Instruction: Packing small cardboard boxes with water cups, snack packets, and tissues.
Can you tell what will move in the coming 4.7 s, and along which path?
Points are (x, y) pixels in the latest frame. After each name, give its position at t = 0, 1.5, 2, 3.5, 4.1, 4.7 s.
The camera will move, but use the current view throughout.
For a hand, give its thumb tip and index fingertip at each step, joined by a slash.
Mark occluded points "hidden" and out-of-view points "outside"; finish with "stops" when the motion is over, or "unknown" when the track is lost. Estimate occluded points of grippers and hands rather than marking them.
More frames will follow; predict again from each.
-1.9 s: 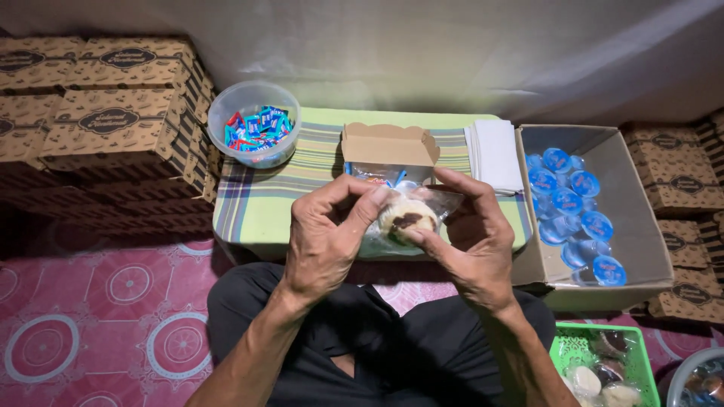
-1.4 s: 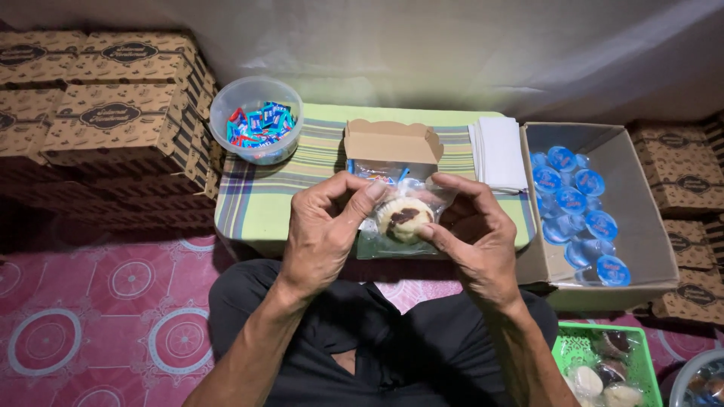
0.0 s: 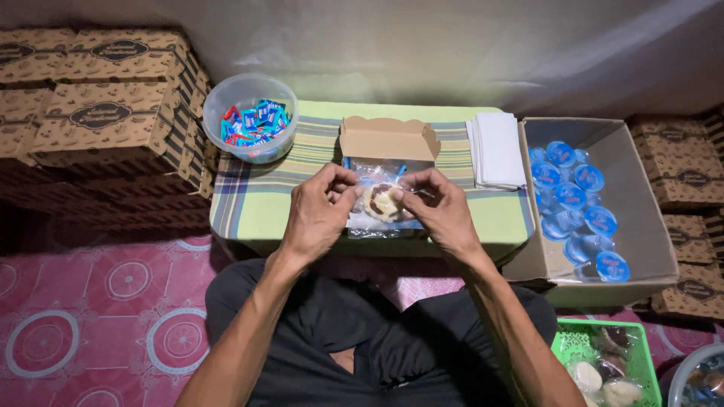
round cake in clear wrapper: (384, 202) (370, 217) (370, 217) hidden (368, 221) (368, 221)
blue Susu Vanila snack packet: (372, 175) (372, 175) (372, 175) (372, 175) (372, 175) (370, 190)
left hand: (356, 190)/(357, 184) (346, 201)/(341, 203) (351, 200)/(347, 187) (382, 214)/(376, 203) (339, 192)/(335, 168) (360, 182)/(339, 164)
right hand: (391, 195)/(401, 184) (380, 203)/(384, 204) (384, 202)/(387, 201) (392, 218)/(384, 205) (444, 185)/(456, 162) (429, 180)/(425, 168)

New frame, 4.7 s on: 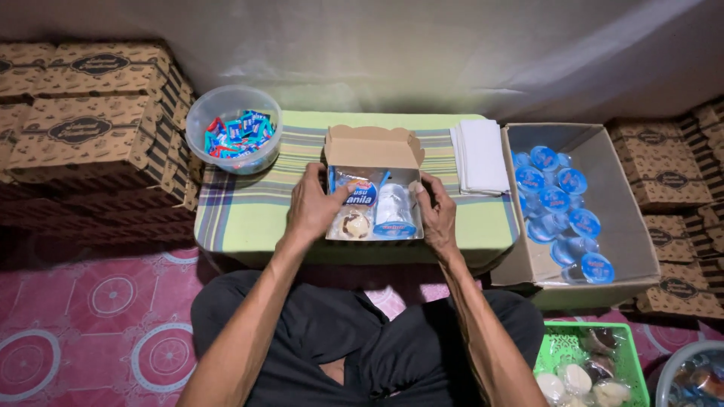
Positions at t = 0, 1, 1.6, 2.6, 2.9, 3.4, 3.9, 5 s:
left hand: (350, 187)/(329, 170) (392, 222)/(399, 220) (388, 222)/(386, 228) (357, 200)/(362, 182) (362, 205)/(366, 188) (385, 230)/(376, 222) (388, 225)/(379, 222) (325, 175)/(327, 171)

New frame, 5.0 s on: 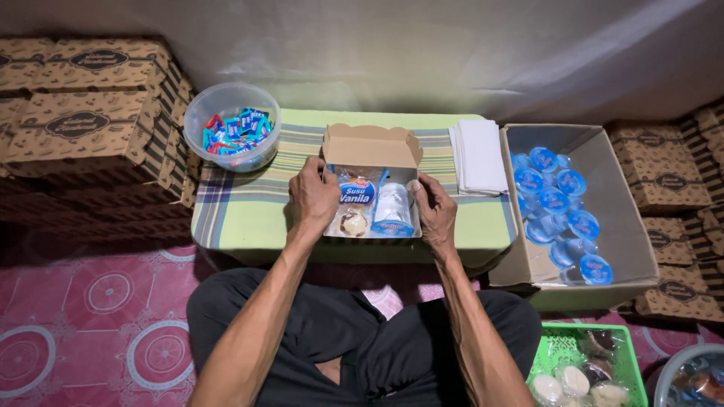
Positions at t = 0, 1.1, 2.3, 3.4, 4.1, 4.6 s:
red wrapped candy: hidden hidden hidden (328, 159) (339, 171) (347, 191)
left hand: (326, 171)/(328, 167) (334, 170)/(328, 166) (245, 139)/(240, 138) (319, 159)/(318, 124) (333, 169)/(338, 144) (357, 207)/(372, 202)

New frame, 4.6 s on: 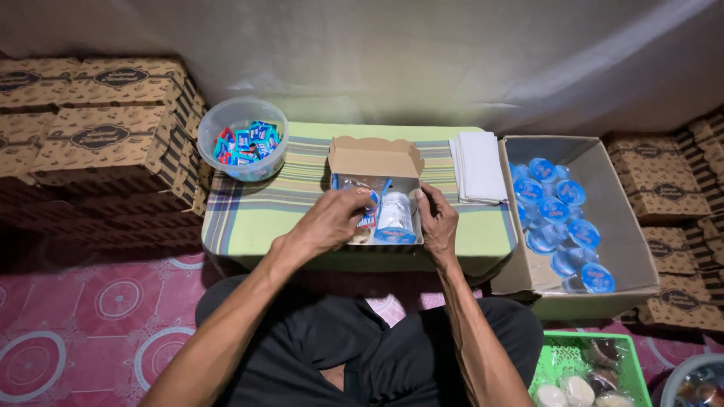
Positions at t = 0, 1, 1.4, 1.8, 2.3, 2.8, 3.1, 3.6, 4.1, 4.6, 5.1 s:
printed brown cardboard snack box: (377, 201) (374, 201) (373, 202) (375, 199) (374, 213) (371, 216) stops
red wrapped candy: (353, 199) (361, 224) (361, 224) (361, 224) hidden hidden hidden hidden hidden hidden hidden
left hand: (362, 215)/(376, 210) (346, 202)/(352, 197) (327, 156)/(315, 152) (332, 167)/(320, 146) (332, 211)/(339, 180) (321, 244)/(334, 211) (322, 251)/(331, 216) (324, 253)/(329, 220) (355, 254)/(347, 215) (354, 252)/(351, 221) (343, 257)/(322, 229)
right hand: (419, 192)/(417, 184) (421, 190)/(419, 182) (417, 163)/(426, 160) (414, 175)/(428, 157) (405, 220)/(410, 189) (424, 245)/(413, 215) (418, 254)/(408, 227) (415, 261)/(407, 231) (385, 254)/(396, 221) (395, 245)/(397, 217) (404, 241)/(413, 219)

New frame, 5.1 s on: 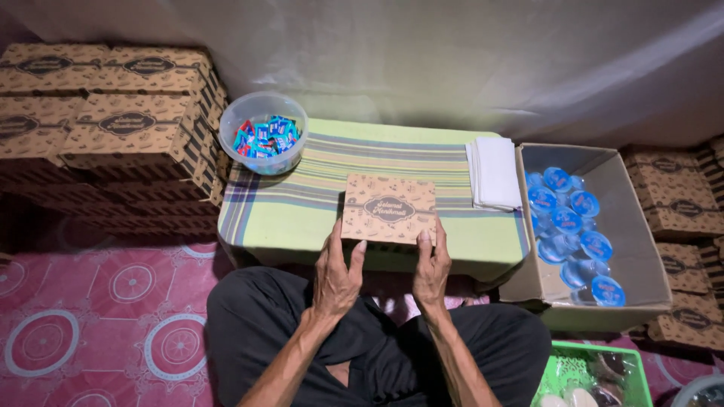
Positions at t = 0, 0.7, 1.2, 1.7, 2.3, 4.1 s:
printed brown cardboard snack box: (389, 210) (349, 226) (338, 236) (280, 257) outside hidden
left hand: (363, 247)/(343, 219) (318, 265)/(298, 256) (342, 275)/(321, 281) (283, 295)/(274, 284) outside (74, 128)/(98, 140)
right hand: (422, 234)/(431, 213) (384, 256)/(396, 229) (365, 276)/(384, 248) (341, 292)/(339, 259) (370, 222)/(372, 211) (360, 233)/(369, 215)

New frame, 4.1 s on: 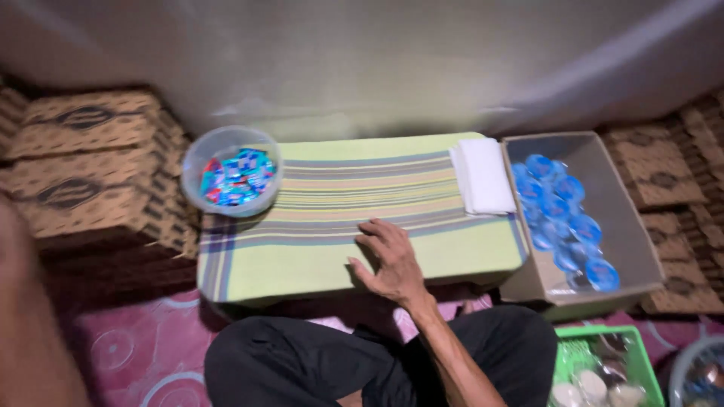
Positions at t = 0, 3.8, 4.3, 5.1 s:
printed brown cardboard snack box: hidden (675, 187) (681, 184) (497, 212)
right hand: (351, 262)/(357, 241) (676, 193)/(669, 213) (683, 194)/(680, 213) (516, 257)/(515, 249)

